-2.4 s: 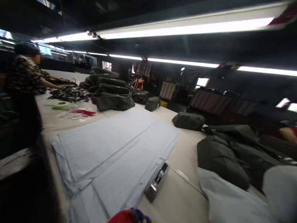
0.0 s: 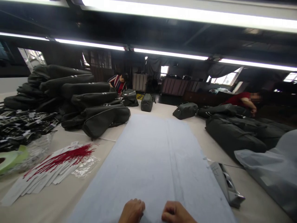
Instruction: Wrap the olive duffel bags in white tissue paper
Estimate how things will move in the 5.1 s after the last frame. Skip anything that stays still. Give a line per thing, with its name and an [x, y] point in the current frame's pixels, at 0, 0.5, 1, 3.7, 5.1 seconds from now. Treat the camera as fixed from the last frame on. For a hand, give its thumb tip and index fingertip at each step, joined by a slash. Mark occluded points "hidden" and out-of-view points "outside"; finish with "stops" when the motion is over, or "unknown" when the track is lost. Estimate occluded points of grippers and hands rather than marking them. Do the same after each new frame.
white tissue paper sheet: [153, 170] [154, 152] [155, 141] [149, 163] [151, 177]

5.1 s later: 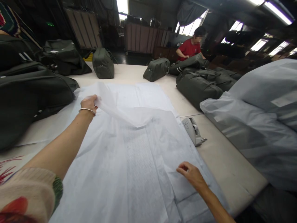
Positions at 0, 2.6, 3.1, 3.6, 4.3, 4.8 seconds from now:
white tissue paper sheet: [128, 155] [128, 135] [128, 128] [124, 121] [121, 116] [121, 117]
right hand: [178, 171]/[179, 171] [151, 150]/[150, 148] [160, 125]/[166, 122] [156, 112]/[157, 109] [131, 108]/[135, 108] [132, 111]/[131, 107]

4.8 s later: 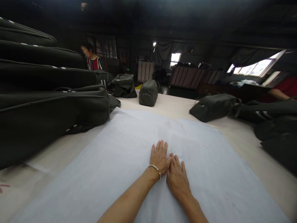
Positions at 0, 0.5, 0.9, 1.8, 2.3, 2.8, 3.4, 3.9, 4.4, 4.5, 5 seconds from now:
white tissue paper sheet: [148, 170] [151, 170] [151, 169] [149, 168] [149, 167] [148, 166] [149, 168] [149, 169] [147, 187] [149, 183] [143, 184]
left hand: [170, 154]/[166, 143] [176, 157]/[170, 148] [173, 161]/[169, 151] [173, 159]/[169, 151] [168, 154]/[169, 149] unknown
right hand: [169, 169]/[169, 157] [171, 168]/[170, 158] [174, 167]/[174, 157] [176, 161]/[177, 152] [172, 177]/[172, 164] [168, 177]/[171, 165] [168, 181]/[170, 168] [173, 182]/[175, 168] [161, 221]/[160, 189] [156, 201]/[152, 178] unknown

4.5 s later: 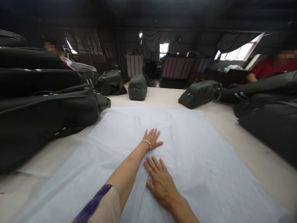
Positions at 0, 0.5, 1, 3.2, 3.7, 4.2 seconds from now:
white tissue paper sheet: [142, 167] [136, 170] [127, 175] [120, 203] [133, 189] [116, 205]
left hand: [163, 142]/[160, 132] [160, 177]/[157, 157] [157, 183]/[156, 163] [164, 190]/[161, 168] [156, 182]/[155, 163] [162, 189]/[157, 166]

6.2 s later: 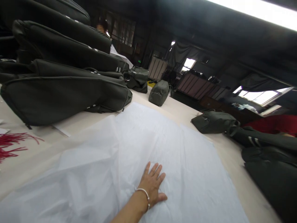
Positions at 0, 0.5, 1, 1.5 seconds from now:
white tissue paper sheet: [125, 173] [124, 177] [122, 181] hidden

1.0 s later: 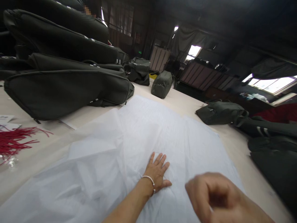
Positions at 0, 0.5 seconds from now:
right hand: [196, 195]/[200, 199] [169, 147]/[172, 151]

